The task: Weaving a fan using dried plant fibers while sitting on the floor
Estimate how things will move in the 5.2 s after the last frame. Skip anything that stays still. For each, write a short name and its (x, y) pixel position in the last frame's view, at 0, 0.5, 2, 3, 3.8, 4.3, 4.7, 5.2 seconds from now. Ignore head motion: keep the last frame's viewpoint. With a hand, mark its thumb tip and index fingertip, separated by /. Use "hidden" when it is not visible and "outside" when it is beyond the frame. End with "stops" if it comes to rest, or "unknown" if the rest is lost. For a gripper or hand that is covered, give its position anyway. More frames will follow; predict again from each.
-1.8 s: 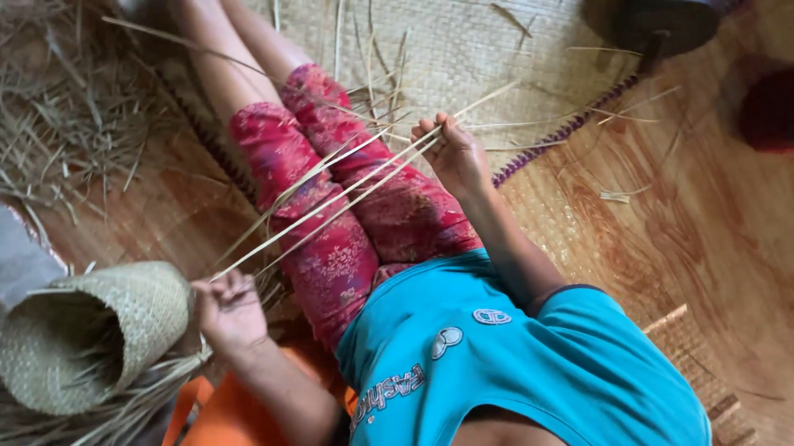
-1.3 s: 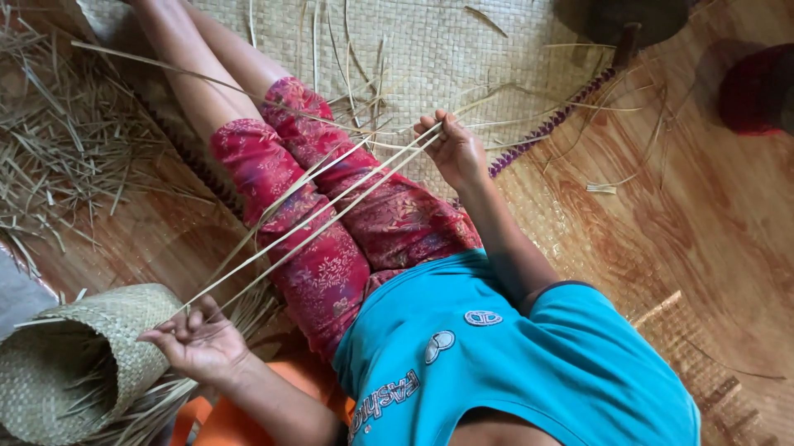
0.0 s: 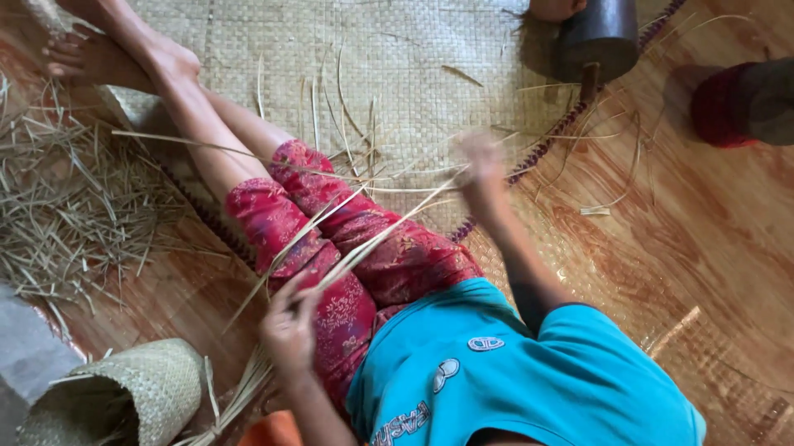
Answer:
long dried fiber strip: (391, 230) (422, 184) (347, 245) (370, 270) (345, 301) (347, 285) (353, 277) (344, 267)
left hand: (313, 295)/(299, 275) (355, 290)/(350, 273) (341, 283)/(330, 295) (289, 348)/(264, 379) (319, 322)/(301, 342) (300, 332)/(276, 365) (294, 346)/(270, 372) (208, 341)/(169, 343)
right hand: (464, 142)/(461, 145) (365, 279)/(363, 273) (348, 273)/(342, 266) (480, 156)/(479, 156) (312, 320)/(303, 314) (347, 236)/(353, 234) (389, 195)/(389, 196) (410, 197)/(409, 207)

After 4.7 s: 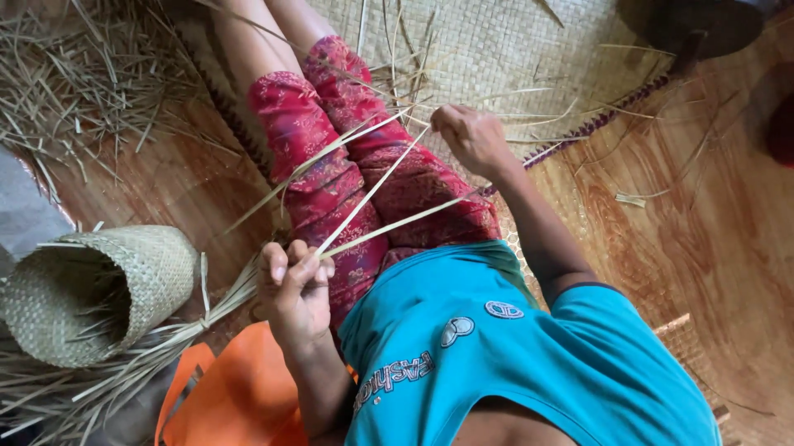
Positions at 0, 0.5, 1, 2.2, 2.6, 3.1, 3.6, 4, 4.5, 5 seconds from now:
long dried fiber strip: (385, 204) (371, 192) (415, 185) (351, 146) (317, 159) (311, 162) (305, 154) (321, 153) stops
left hand: (311, 258)/(280, 278) (220, 228)/(178, 218) (415, 191)/(414, 185) (367, 200)/(363, 191) (351, 195)/(355, 190) (351, 194)/(354, 188) (330, 177)/(334, 175) (314, 176)/(326, 171) (347, 191)/(351, 186) (296, 150)/(308, 142)
right hand: (441, 127)/(441, 128) (466, 135)/(460, 146) (444, 174)/(444, 189) (360, 201)/(360, 184) (360, 204)/(364, 204) (358, 203)/(366, 214) (355, 206)/(361, 214) (360, 200)/(366, 215) (354, 200)/(359, 210) (356, 191)/(354, 197)

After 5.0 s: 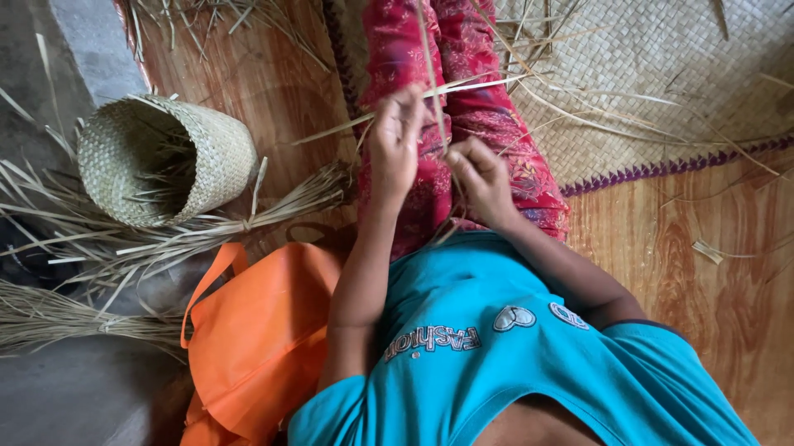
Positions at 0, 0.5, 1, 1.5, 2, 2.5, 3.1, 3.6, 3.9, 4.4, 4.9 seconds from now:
long dried fiber strip: (438, 109) (478, 132) (475, 128) (508, 147) (534, 135) (517, 156) (531, 120) (517, 173) (499, 146) (291, 140) (354, 202)
left hand: (419, 94)/(430, 90) (434, 192)/(430, 179) (451, 189)/(443, 154) (448, 177)/(442, 164) (444, 176)/(440, 166) (433, 191)/(426, 189) (413, 196)/(412, 198) (452, 227)/(469, 231) (468, 237)/(468, 220) (371, 152)/(370, 147) (470, 178)/(470, 174)
right hand: (451, 158)/(444, 162) (525, 91)/(526, 91) (488, 156)/(478, 153) (454, 166)/(455, 165) (455, 170)/(459, 174) (432, 188)/(440, 183) (439, 152)/(437, 156) (436, 299)/(420, 299) (446, 313)/(434, 313) (476, 220)/(502, 203) (494, 156)/(481, 154)

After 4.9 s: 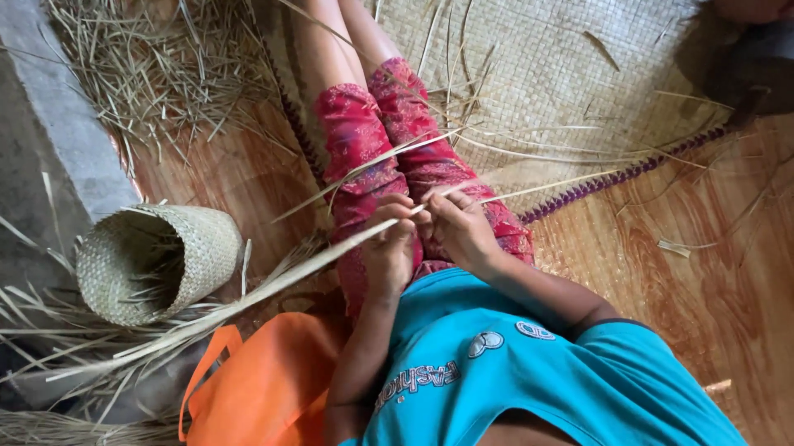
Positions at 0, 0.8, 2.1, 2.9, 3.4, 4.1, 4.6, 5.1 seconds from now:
long dried fiber strip: (316, 263) (457, 157) (435, 183) (489, 126) (429, 114) hidden hidden hidden
thin split fiber strip: (509, 195) (509, 195) (509, 195) (509, 195) (509, 195) (466, 190) (386, 191) (377, 150)
left hand: (411, 219)/(410, 216) (424, 228)/(424, 226) (375, 234)/(370, 229) (302, 222)/(293, 229) (325, 222)/(318, 216) (434, 270)/(443, 266) (354, 220)/(358, 214) (234, 256)/(223, 243)
right hand: (431, 196)/(422, 197) (443, 172)/(430, 179) (494, 152)/(575, 114) (526, 107)/(517, 106) (445, 110)/(441, 113) (442, 215)/(443, 208) (457, 184)/(454, 179) (519, 142)/(521, 143)

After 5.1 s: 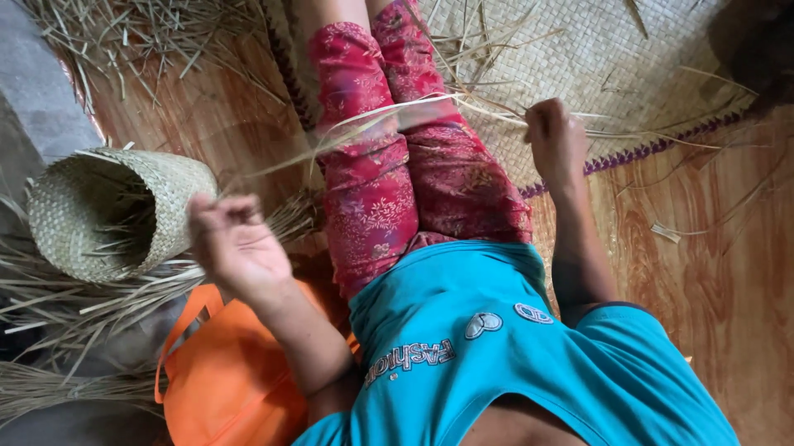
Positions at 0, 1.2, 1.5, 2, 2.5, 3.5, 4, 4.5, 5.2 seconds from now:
thin split fiber strip: (397, 114) (389, 153) (385, 171) (428, 157) (454, 167) (430, 199) (430, 192) (472, 134) (448, 65)
left hand: (205, 218)/(192, 203) (361, 157)/(330, 127) (291, 179)/(252, 147) (345, 187)/(314, 148) (368, 202)/(365, 176) (415, 204)/(410, 217) (388, 194)/(390, 209) (375, 187)/(367, 190) (392, 196)/(387, 190)
right hand: (528, 116)/(529, 116) (425, 187)/(419, 181) (497, 157)/(489, 155) (534, 118)/(525, 121) (524, 115)/(523, 121) (438, 209)/(433, 199) (462, 204)/(450, 198) (498, 139)/(488, 143) (459, 88)/(461, 89)

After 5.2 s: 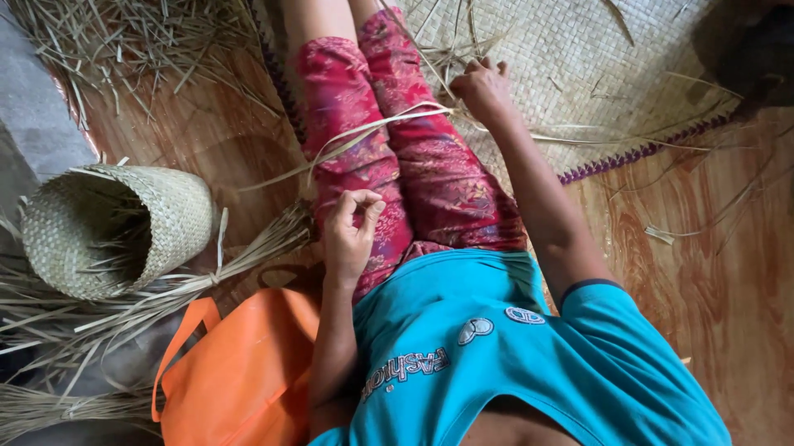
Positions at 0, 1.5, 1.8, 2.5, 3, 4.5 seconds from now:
long dried fiber strip: (347, 144) (314, 179) (346, 185) (336, 191) (396, 173) (396, 168)
left hand: (383, 205)/(378, 199) (333, 178)/(336, 179) (243, 196)/(254, 167) (315, 192)/(327, 196) (427, 214)/(432, 216) (246, 227)/(254, 218)
right hand: (447, 93)/(449, 93) (463, 150)/(469, 142) (468, 163)/(472, 158) (466, 166)/(470, 158) (447, 211)/(417, 208) (505, 98)/(497, 91)

